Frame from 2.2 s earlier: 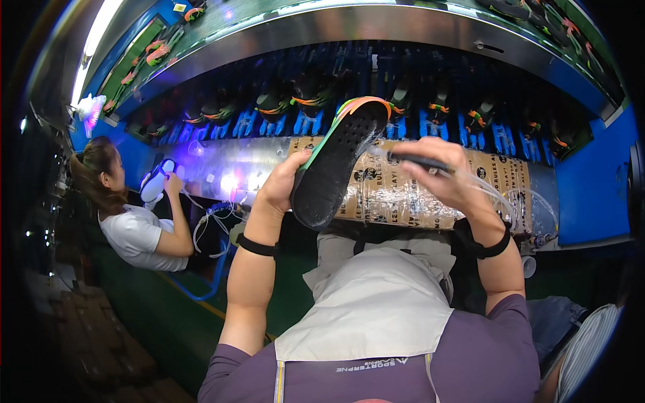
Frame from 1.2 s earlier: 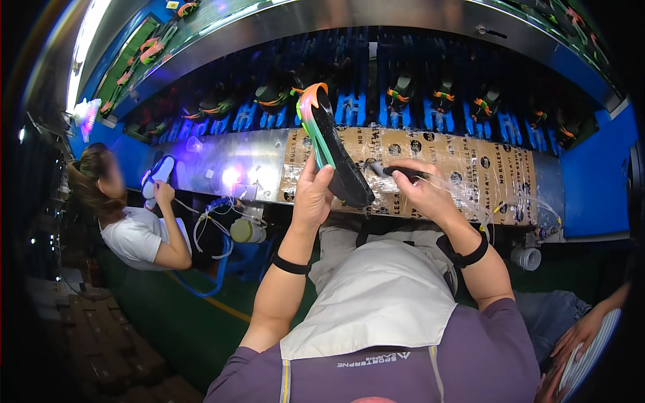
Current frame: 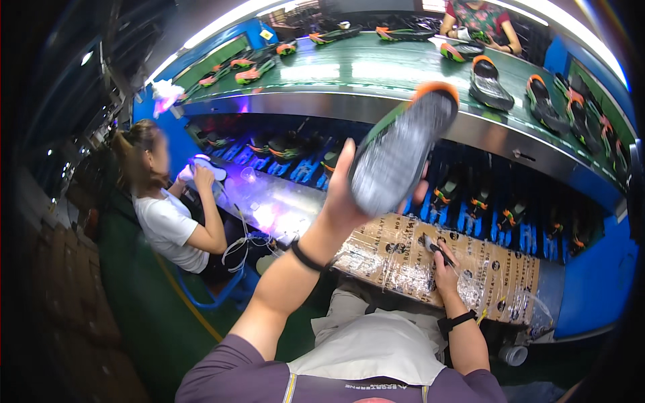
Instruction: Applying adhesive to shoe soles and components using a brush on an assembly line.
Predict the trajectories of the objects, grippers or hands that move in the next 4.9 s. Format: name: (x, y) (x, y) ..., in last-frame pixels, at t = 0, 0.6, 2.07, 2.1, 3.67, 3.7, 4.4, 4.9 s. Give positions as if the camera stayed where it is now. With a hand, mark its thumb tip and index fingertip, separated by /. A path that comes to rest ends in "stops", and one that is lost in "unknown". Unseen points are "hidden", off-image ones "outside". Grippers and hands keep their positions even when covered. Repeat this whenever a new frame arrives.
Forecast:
black shoe sole with orange and green trim: (401, 151) (409, 68) (409, 68) (409, 68) (409, 68) (409, 68) (409, 68) hidden
black shoe sole with orange and green trim: (256, 71) (256, 71) (263, 81) (260, 82) (371, 250) (369, 249) (363, 252) (350, 244)
black glue brush with feed tube: (437, 251) (434, 251) (428, 253) (428, 253) (385, 238) (384, 240) (379, 232) (360, 260)
left hand: (345, 136)/(412, 142) (358, 83)/(356, 77) (257, 61)/(256, 69) (253, 56)/(255, 68) (346, 231)/(378, 228) (345, 230)/(376, 226) (333, 229)/(368, 226) (323, 223)/(354, 217)
right hand: (437, 254)/(440, 243) (434, 255)/(437, 243) (428, 259)/(431, 249) (429, 259)/(431, 249) (379, 239)/(378, 230) (377, 243)/(376, 233) (372, 240)/(368, 224) (357, 268)/(350, 257)

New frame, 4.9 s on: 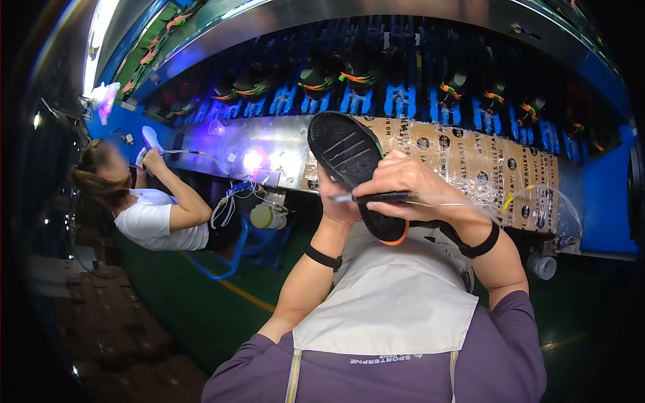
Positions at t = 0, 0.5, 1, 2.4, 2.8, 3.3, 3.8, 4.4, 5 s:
black shoe sole with orange and green trim: (358, 176) (305, 139) (283, 118) (327, 164) (361, 176) (350, 157) (352, 158) (346, 154) (322, 141)
black glue brush with feed tube: (375, 197) (358, 204) (365, 195) (426, 146) (392, 146) (369, 185) (350, 155) (350, 175) (345, 211)
left hand: (319, 159)/(353, 141) (268, 141)/(329, 122) (229, 121)/(307, 84) (277, 160)/(324, 151) (339, 182)/(373, 173) (332, 174)/(360, 159) (326, 169)/(360, 151) (318, 171)/(356, 151) (298, 165)/(337, 141)
right hand: (374, 208)/(361, 198) (359, 213)/(345, 201) (368, 197)/(349, 178) (423, 151)/(418, 143) (383, 150)/(381, 147) (360, 188)/(356, 178) (343, 146)/(336, 128) (342, 181)/(327, 169) (352, 215)/(331, 203)

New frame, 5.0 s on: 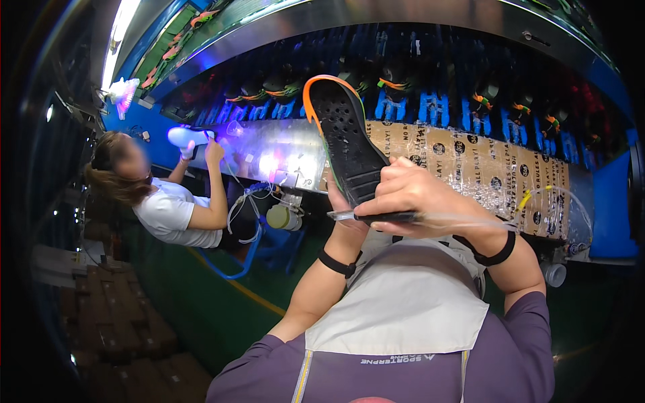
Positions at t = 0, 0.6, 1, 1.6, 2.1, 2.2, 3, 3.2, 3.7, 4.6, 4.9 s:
black shoe sole with orange and green trim: (349, 146) (321, 124) (337, 110) (398, 126) (385, 139) (382, 140) (374, 154) (377, 156) (373, 155) (360, 162) (363, 165)
black glue brush with feed tube: (375, 217) (386, 209) (391, 208) (401, 216) (409, 202) (410, 171) (395, 199) (410, 138) (377, 182) (438, 140) (459, 156)
left hand: (324, 169)/(363, 147) (290, 150)/(352, 124) (279, 132)/(358, 110) (346, 113)/(374, 119) (350, 122)/(372, 130) (346, 121)/(369, 127) (343, 149)/(376, 147) (348, 154)/(387, 152) (340, 157)/(374, 150) (331, 163)/(370, 155) (333, 172)/(370, 162)
right hand: (380, 221)/(361, 208) (388, 225)/(369, 208) (395, 224)/(374, 208) (405, 228)/(383, 216) (416, 201)/(395, 197) (422, 176)/(402, 167) (394, 199)/(383, 180) (407, 144)/(403, 123) (380, 198)/(367, 182) (434, 144)/(432, 131) (457, 157)/(460, 145)

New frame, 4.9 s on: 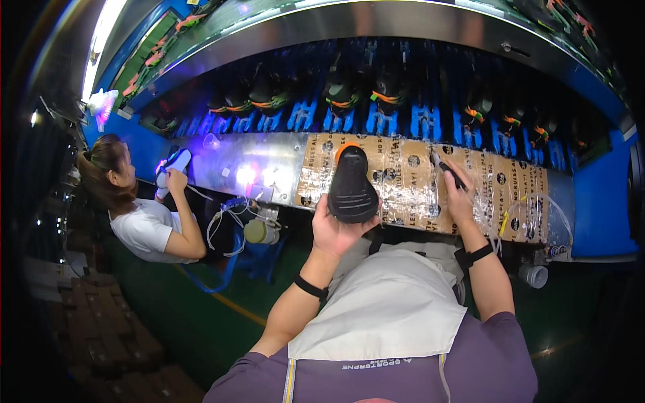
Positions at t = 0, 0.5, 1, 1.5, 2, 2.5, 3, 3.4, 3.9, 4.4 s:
black shoe sole with orange and green trim: (353, 184) outside outside stops
black glue brush with feed tube: (448, 172) (443, 170) (440, 172) (403, 151) (402, 143) (404, 139) (401, 142) stops
left hand: (325, 193)/(362, 181) outside (361, 191)/(374, 197) (326, 319)/(325, 322) (328, 310)/(324, 313) (330, 307)/(328, 308) (331, 309)/(326, 309) (331, 313)/(326, 311) (327, 310)/(322, 309) (326, 309)/(322, 308)
right hand: (447, 174)/(449, 162) (440, 174)/(442, 161) (439, 177)/(440, 163) (401, 155)/(397, 144) (403, 144)/(398, 135) (403, 140)/(398, 132) (402, 144)/(397, 133) (401, 144)/(396, 134) (400, 141)/(395, 132) (399, 140)/(394, 129)

